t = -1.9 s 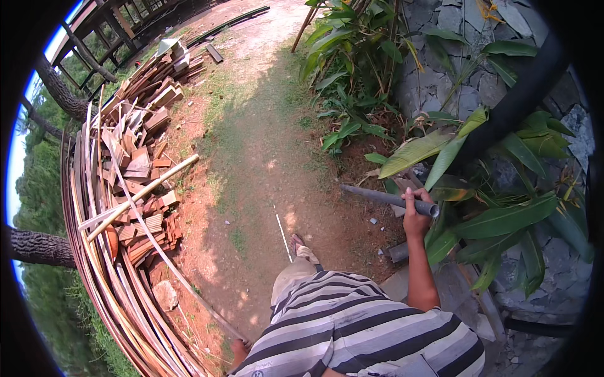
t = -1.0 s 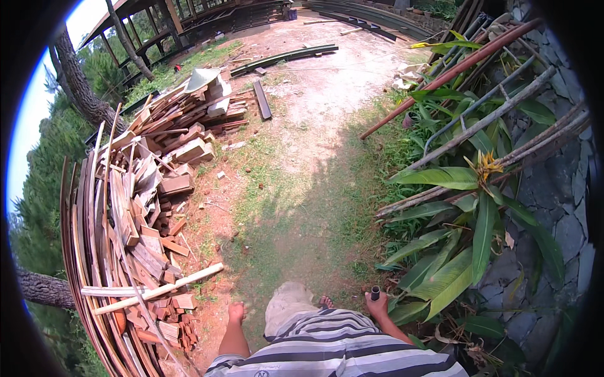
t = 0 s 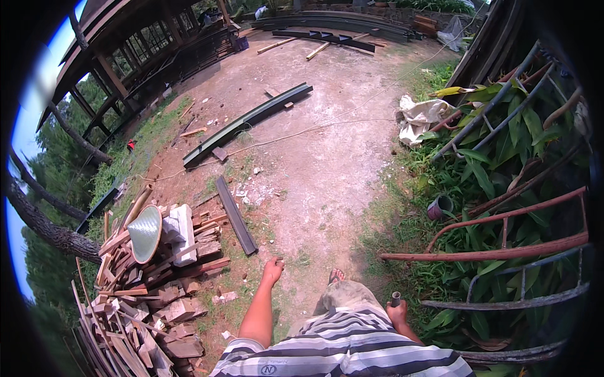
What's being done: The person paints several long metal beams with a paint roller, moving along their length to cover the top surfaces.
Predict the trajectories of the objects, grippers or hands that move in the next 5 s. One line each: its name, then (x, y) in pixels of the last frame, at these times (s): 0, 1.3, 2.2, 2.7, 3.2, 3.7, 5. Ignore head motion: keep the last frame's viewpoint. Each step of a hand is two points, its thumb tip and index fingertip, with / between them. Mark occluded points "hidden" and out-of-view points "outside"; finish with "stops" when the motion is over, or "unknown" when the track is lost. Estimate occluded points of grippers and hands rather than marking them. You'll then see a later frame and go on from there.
gray pipe: (395, 300) (269, 157) (209, 195) (210, 192) (219, 194) (219, 194) hidden
left hand: (282, 261)/(281, 259) (253, 103)/(254, 105) (206, 146)/(208, 144) (204, 146)/(208, 140) (228, 137)/(232, 140) (239, 115)/(241, 120) (321, 54)/(321, 56)
right hand: (390, 302)/(393, 306) (273, 82)/(272, 81) (272, 90)/(274, 93) (262, 87)/(265, 90) (299, 84)/(301, 88) (304, 71)/(305, 74) (369, 51)/(369, 53)

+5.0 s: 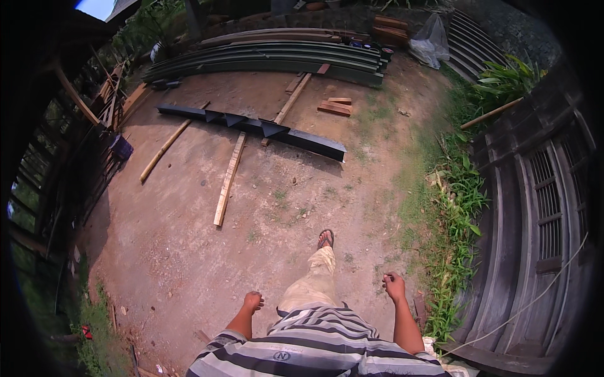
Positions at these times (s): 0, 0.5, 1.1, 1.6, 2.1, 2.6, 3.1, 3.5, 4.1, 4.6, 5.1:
long-handled paint roller: hidden hidden hidden (262, 54) (262, 54) (262, 54) (262, 54) (262, 53) (258, 47) (275, 42) (302, 41)
left hand: (260, 294)/(262, 295) (301, 171)/(299, 170) (340, 129)/(337, 131) (316, 127)/(315, 130) (289, 82)/(287, 85) (280, 65)/(274, 68) (280, 64)/(275, 69) (275, 62)/(272, 66) (274, 63)/(271, 67) (275, 65)/(272, 69) (278, 66)/(275, 69)
right hand: (385, 276)/(385, 275) (415, 240)/(412, 243) (424, 130)/(423, 132) (387, 109)/(387, 112) (347, 76)/(349, 78) (315, 57)/(315, 59) (282, 57)/(283, 57) (267, 60)/(270, 56) (261, 50)/(262, 48) (284, 45)/(284, 43) (315, 44)/(314, 43)

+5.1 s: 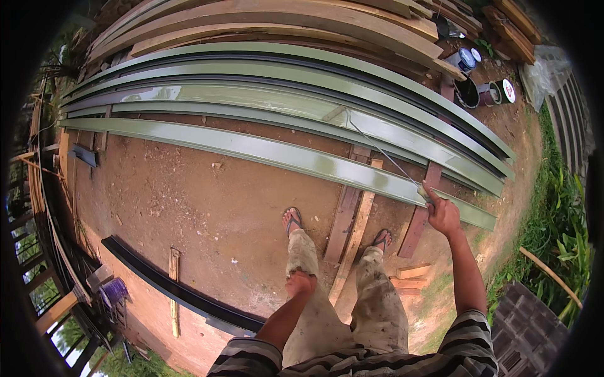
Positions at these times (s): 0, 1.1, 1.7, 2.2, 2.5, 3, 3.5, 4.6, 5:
long-handled paint roller: (385, 155) (476, 219) (471, 213) (468, 212) (469, 212) (466, 212) (436, 208) (431, 196) (423, 196)
left hand: (311, 277)/(300, 273) (330, 278)/(319, 271) (326, 277)/(316, 270) (324, 276)/(312, 269) (324, 273)/(312, 268) (325, 275)/(311, 270) (323, 277)/(310, 269) (318, 257)/(305, 252) (379, 255)/(373, 243)
right hand: (431, 206)/(426, 181) (464, 269)/(472, 253) (462, 269)/(470, 253) (462, 269)/(470, 254) (461, 270)/(468, 254) (459, 270)/(467, 254) (419, 276)/(430, 258) (428, 267)/(438, 255) (437, 258)/(443, 260)

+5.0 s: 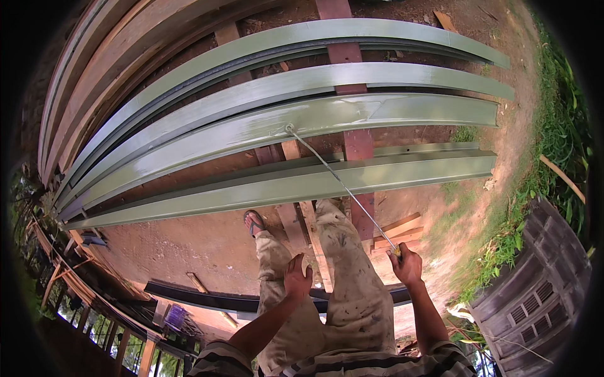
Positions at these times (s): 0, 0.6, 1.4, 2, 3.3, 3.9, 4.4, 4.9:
long-handled paint roller: (342, 185) (345, 174) (183, 186) (112, 203) (266, 154) (359, 144) (185, 152) (116, 193)
left hand: (310, 267)/(301, 254) (387, 251)/(384, 243) (270, 271)/(265, 259) (233, 264)/(229, 254) (254, 260)/(247, 249) (264, 262)/(258, 252) (259, 271)/(250, 261) (250, 269)/(245, 261)
right hand: (389, 253)/(400, 252) (420, 214)/(426, 207) (247, 190)/(246, 183) (130, 204)/(136, 199) (361, 171)/(368, 164) (460, 198)/(470, 201) (237, 153)/(251, 146) (126, 185)/(138, 182)

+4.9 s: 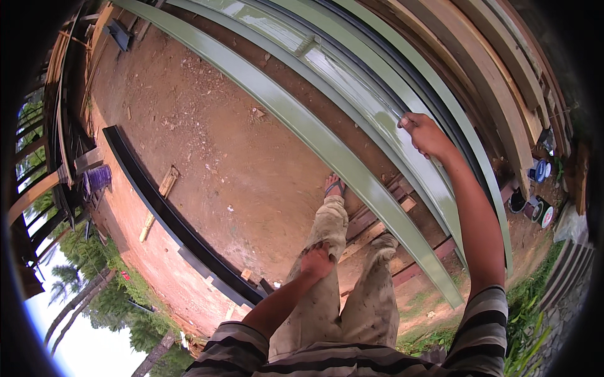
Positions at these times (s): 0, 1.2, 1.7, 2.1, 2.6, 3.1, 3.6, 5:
long-handled paint roller: (357, 81) (447, 294) (456, 314) (464, 323) (469, 319) (473, 311) (472, 310) (476, 324)
left hand: (333, 257)/(326, 246) (344, 261)/(342, 248) (364, 280)/(362, 269) (394, 272)/(394, 260) (332, 264)/(330, 252) (360, 265)/(357, 242) (346, 277)/(352, 256) (332, 305)/(331, 288)
right hand: (405, 120)/(404, 130) (428, 335)/(420, 333) (438, 341)/(431, 339) (447, 346)/(440, 347) (452, 330)/(454, 325) (466, 313)/(466, 309) (466, 312)/(466, 308) (466, 339)/(467, 332)

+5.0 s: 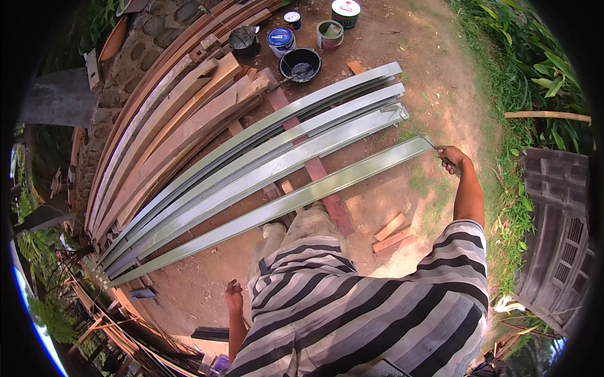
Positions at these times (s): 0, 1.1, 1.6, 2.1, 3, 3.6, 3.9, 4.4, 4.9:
long-handled paint roller: (422, 137) (356, 168) (327, 180) (315, 191) (304, 182) (306, 181) (250, 210) (241, 216) (180, 239)
left hand: (236, 285)/(235, 279) (248, 284)/(245, 278) (247, 278)/(245, 273) (249, 285)/(247, 281) (248, 305)/(246, 302) (270, 313)/(268, 310) (268, 319)/(266, 316) (263, 341)/(264, 338) (259, 345)/(259, 343)
right hand: (439, 155)/(434, 150) (376, 192)/(374, 184) (340, 205)/(340, 195) (326, 215)/(325, 205) (339, 186)/(332, 182) (340, 190)/(332, 184) (273, 214)/(270, 208) (258, 222)/(253, 216) (192, 243)/(191, 239)

